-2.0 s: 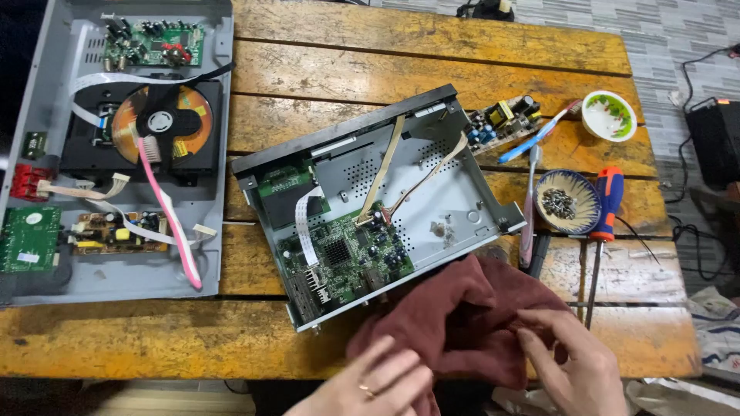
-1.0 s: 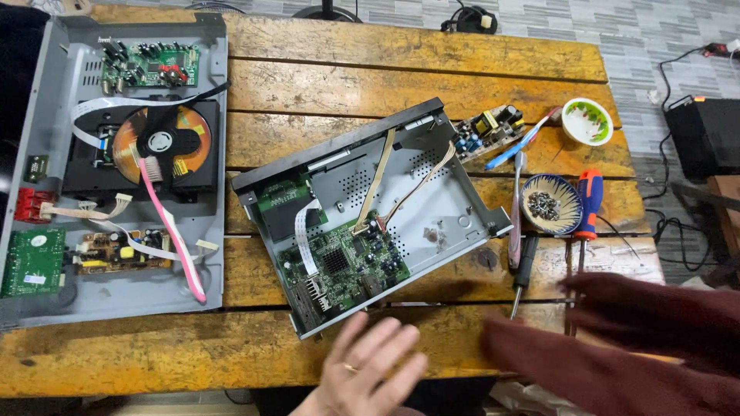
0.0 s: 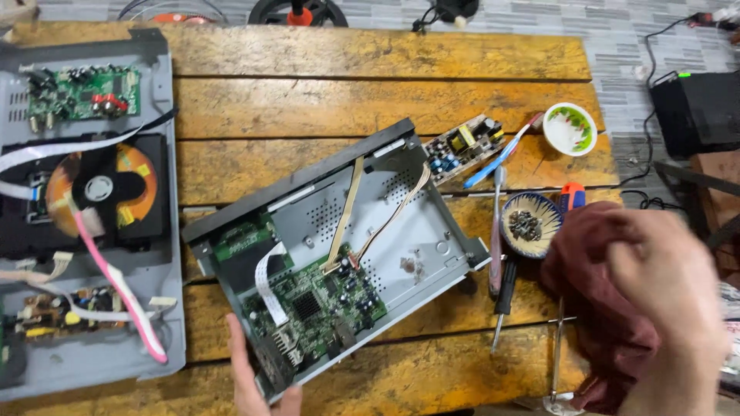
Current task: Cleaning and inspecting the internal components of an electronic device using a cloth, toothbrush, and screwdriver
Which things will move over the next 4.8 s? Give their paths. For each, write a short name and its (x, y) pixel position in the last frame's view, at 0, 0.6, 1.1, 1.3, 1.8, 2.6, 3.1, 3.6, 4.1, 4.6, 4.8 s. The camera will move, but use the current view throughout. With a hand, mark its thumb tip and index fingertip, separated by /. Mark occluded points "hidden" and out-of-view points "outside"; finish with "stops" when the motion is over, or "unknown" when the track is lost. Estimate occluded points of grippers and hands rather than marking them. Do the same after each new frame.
maroon cloth: (599, 295) (594, 280) (604, 276) stops
blue-patterned bowl of screws: (531, 224) (531, 224) (531, 224) (531, 223) (596, 139) (566, 131) stops
pale pink and grey toothbrush: (496, 231) (496, 231) (496, 231) (496, 231) (496, 231) (496, 231) (501, 229) (494, 223) (421, 272) (371, 302) (359, 296)
small open metal chassis with green circuit board: (333, 254) (331, 251) (335, 250) (334, 250) (337, 252) (338, 254) (342, 253) (344, 250) stops
left hand: (293, 372)/(229, 322) (269, 367)/(229, 327) (270, 370)/(230, 328) (270, 370)/(231, 328) (271, 368)/(231, 327) (265, 373)/(232, 327) (263, 377)/(230, 329) (326, 386)/(229, 330) (328, 377)/(231, 332) (331, 374)/(232, 330) (330, 371)/(237, 329)
right hand: (622, 254)/(608, 221) (634, 292)/(618, 295) (569, 214)/(564, 203) (555, 208)/(549, 200) (619, 155)/(618, 144) (567, 161)/(569, 166) (486, 217)/(502, 229) (502, 242)/(490, 222) (437, 274)/(418, 257) (387, 290)/(364, 289) (385, 278)/(349, 285)

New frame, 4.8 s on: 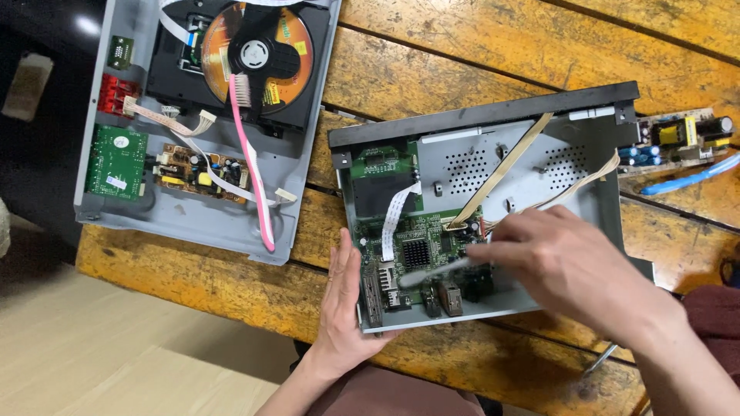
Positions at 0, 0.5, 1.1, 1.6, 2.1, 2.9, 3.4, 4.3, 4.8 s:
pale pink and grey toothbrush: (468, 263) (544, 282) (576, 255) (598, 260) (594, 277) (552, 280) (536, 290) (545, 284) (493, 305)
small open metal chassis with green circuit board: (483, 210) (480, 211) (476, 211) (476, 217) (470, 221) (492, 211) (483, 213) (466, 220) (476, 218)
left hand: (419, 325)/(352, 252) (418, 325)/(361, 252) (419, 356)/(356, 256) (340, 178)/(311, 138) (339, 146)/(332, 113) (341, 150)/(342, 113) (328, 152)/(340, 116) (317, 154)/(335, 117) (324, 152)/(342, 116)
right hand: (514, 260)/(471, 250) (581, 289)/(550, 265) (606, 261)/(580, 241) (637, 288)/(623, 260) (634, 312)/(625, 287) (588, 327)/(587, 290) (561, 335)/(562, 302) (595, 313)/(576, 287) (554, 310)/(519, 296)

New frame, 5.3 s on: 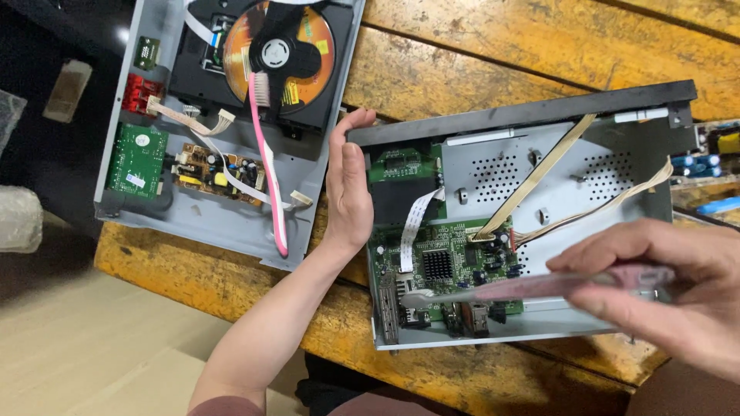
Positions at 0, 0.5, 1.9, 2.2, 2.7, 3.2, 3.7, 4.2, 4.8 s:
pale pink and grey toothbrush: (543, 284) (497, 264) (561, 269) (515, 291) (495, 264) (468, 266) (441, 271) (445, 288) (482, 265)
small open metal chassis with green circuit board: (523, 222) (508, 228) (523, 223) (523, 223) (510, 224) (504, 230) (502, 235) (506, 234) (509, 230)
left hand: (347, 148)/(365, 114) (338, 148)/(359, 116) (347, 148)/(364, 116) (348, 149)/(364, 116) (339, 152)/(346, 113) (319, 144)/(344, 110) (305, 148)/(344, 110) (307, 154)/(338, 112) (318, 158)/(338, 114)
right hand: (573, 299)/(567, 269) (555, 255)/(550, 251) (604, 278)/(612, 248) (560, 279)/(542, 264) (542, 247)/(537, 227) (514, 283)/(518, 256) (481, 322)/(463, 272) (479, 360)/(465, 301) (524, 337)/(513, 282)

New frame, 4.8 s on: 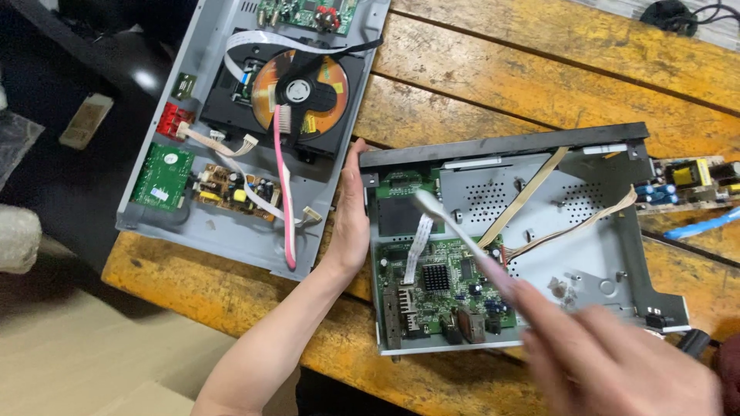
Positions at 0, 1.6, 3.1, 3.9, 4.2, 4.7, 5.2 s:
pale pink and grey toothbrush: (488, 266) outside outside outside (565, 221) (540, 202) (535, 199)
small open metal chassis with green circuit board: (509, 240) (483, 230) (524, 241) (544, 244) (541, 245) stops
loose power supply board with yellow transformer: (690, 183) (690, 183) outside outside stops
left hand: (346, 172)/(358, 142) (401, 191)/(381, 147) (422, 166)/(397, 127) (381, 172)/(389, 143) (374, 171)/(394, 146) (379, 179)/(396, 150) (383, 181)/(395, 151)
right hand: (528, 330)/(516, 278) outside/(674, 388) outside outside (611, 258)/(593, 220) (585, 234)/(570, 200) (571, 236)/(559, 199)

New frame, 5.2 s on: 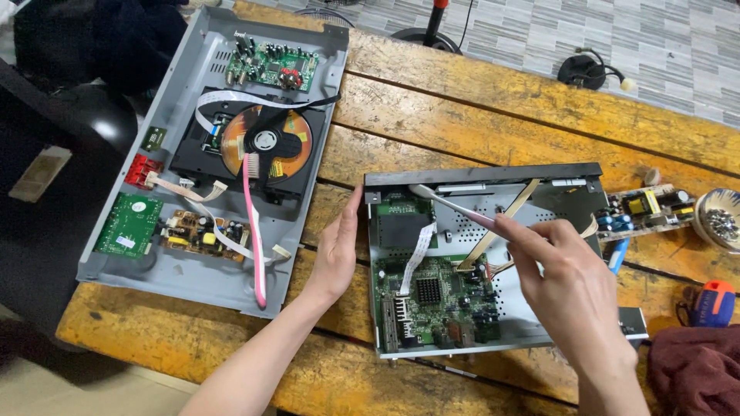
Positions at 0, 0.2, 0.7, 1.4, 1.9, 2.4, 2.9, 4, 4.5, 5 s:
pale pink and grey toothbrush: (480, 218) (492, 238) (498, 252) (477, 263) (481, 322) (499, 282) (441, 283) (452, 303) (473, 316) (501, 346)
small open metal chassis with green circuit board: (488, 261) (488, 258) (490, 257) (497, 257) (501, 256) (500, 253) (504, 252) (462, 236) (470, 240) (481, 243)
left hand: (349, 210)/(358, 185) (348, 208)/(359, 184) (356, 208)/(358, 181) (367, 216)/(360, 185) (369, 217)/(360, 186) (376, 221)/(359, 186) (372, 217)/(359, 185) (359, 213)/(353, 179) (362, 217)/(354, 181) (367, 217)/(357, 180)
right hand: (511, 248)/(498, 217) (529, 280)/(513, 232) (537, 295)/(514, 249) (487, 316)/(490, 270) (511, 378)/(502, 328) (543, 320)/(520, 290) (477, 326)/(457, 279) (487, 327)/(478, 310) (507, 353)/(500, 331) (558, 337)/(531, 318)

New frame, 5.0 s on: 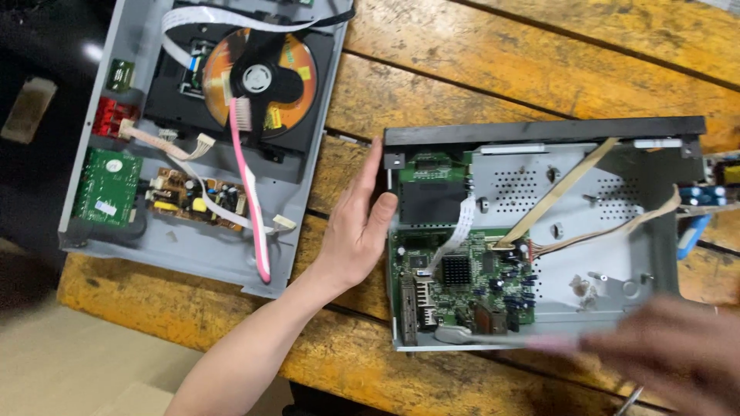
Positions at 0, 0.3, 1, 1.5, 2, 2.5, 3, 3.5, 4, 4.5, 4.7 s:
pale pink and grey toothbrush: (538, 342) (575, 293) (542, 279) (591, 261) (642, 291) (629, 314) (607, 273) (599, 254) (633, 247) (624, 241) (591, 212)
left hand: (389, 196)/(376, 141) (388, 199)/(375, 141) (390, 199)/(377, 143) (394, 199)/(378, 143) (397, 198)/(377, 142) (397, 200)/(377, 145) (404, 205)/(372, 149) (403, 207)/(375, 148) (418, 225)/(378, 149) stops
right hand: (613, 342)/(580, 315) (642, 294)/(616, 279) (591, 277)/(572, 269) (655, 275)/(635, 256) (710, 302)/(680, 283) (697, 312)/(666, 301) (676, 278)/(652, 264) (672, 266)/(644, 253) (710, 254)/(689, 245) (684, 244)/(653, 242) (640, 229)/(626, 205)

